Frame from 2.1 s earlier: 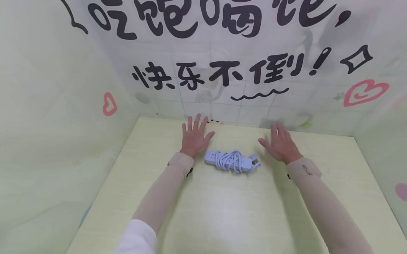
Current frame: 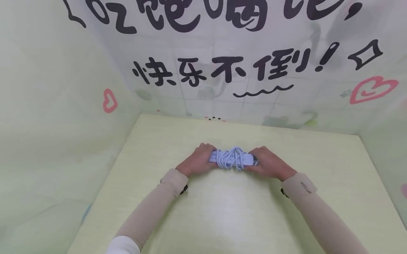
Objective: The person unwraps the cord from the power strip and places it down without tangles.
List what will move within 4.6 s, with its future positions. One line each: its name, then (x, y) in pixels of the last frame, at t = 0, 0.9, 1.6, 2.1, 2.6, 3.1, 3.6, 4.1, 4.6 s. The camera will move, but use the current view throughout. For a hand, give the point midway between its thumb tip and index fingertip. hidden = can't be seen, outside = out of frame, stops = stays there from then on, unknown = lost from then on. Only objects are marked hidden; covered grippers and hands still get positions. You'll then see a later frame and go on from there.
white power strip with cord: (231, 158) (231, 152) (233, 145) (233, 144) (234, 147) (235, 149) (235, 152) (233, 146) (230, 141)
left hand: (213, 158) (212, 149) (215, 146) (214, 145) (216, 148) (217, 149) (216, 151) (215, 146) (212, 142)
right hand: (241, 162) (244, 161) (239, 173) (231, 175) (232, 161) (237, 136) (256, 130) (259, 149) (267, 157)

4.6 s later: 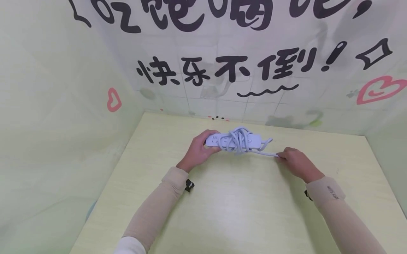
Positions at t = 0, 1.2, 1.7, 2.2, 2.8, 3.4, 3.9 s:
right hand: (271, 158) (266, 156) (236, 159) (237, 157) (244, 157) (262, 132) (268, 140)

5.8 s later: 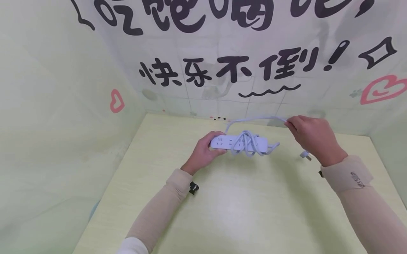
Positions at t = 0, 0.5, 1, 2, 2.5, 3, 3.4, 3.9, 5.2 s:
white power strip with cord: (239, 144) (236, 138) (234, 137) (238, 137) (240, 139) (234, 134) (232, 134) (234, 139) (224, 131)
left hand: (219, 143) (217, 139) (215, 137) (219, 138) (220, 140) (216, 136) (214, 137) (214, 140) (206, 135)
right hand: (282, 124) (282, 137) (272, 154) (245, 144) (230, 147) (230, 167) (230, 180) (244, 149) (272, 134)

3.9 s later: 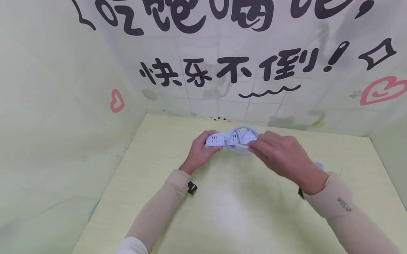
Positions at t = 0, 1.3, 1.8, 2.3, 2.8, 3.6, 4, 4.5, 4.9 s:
white power strip with cord: (233, 139) (224, 131) (223, 129) (228, 131) (232, 133) (229, 131) (227, 133) (228, 138) (231, 141)
left hand: (214, 140) (206, 135) (206, 133) (210, 135) (213, 136) (211, 135) (209, 136) (210, 139) (213, 142)
right hand: (244, 149) (272, 134) (257, 167) (255, 169) (240, 143) (234, 151) (235, 151) (254, 128) (266, 135)

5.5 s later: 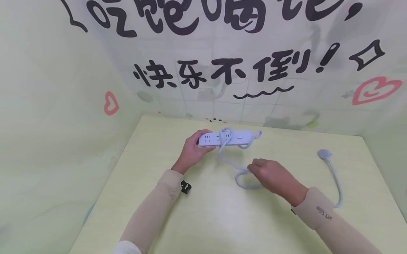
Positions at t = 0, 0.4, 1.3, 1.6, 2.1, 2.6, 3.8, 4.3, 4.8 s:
white power strip with cord: (225, 138) (227, 141) (227, 144) (226, 145) (230, 139) (232, 140) (233, 141) (235, 145) (234, 139)
left hand: (207, 140) (209, 142) (208, 145) (209, 145) (212, 140) (213, 141) (214, 142) (217, 145) (216, 139)
right hand: (246, 170) (242, 156) (271, 126) (276, 127) (271, 154) (264, 155) (232, 159) (262, 128) (264, 148)

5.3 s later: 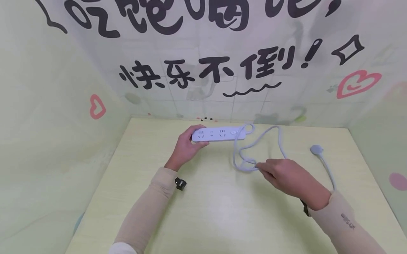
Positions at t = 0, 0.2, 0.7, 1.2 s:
white power strip with cord: (219, 134) (219, 134) (206, 136) (199, 139)
left hand: (201, 135) (202, 136) (191, 138) (183, 141)
right hand: (254, 169) (247, 171) (283, 134) (281, 152)

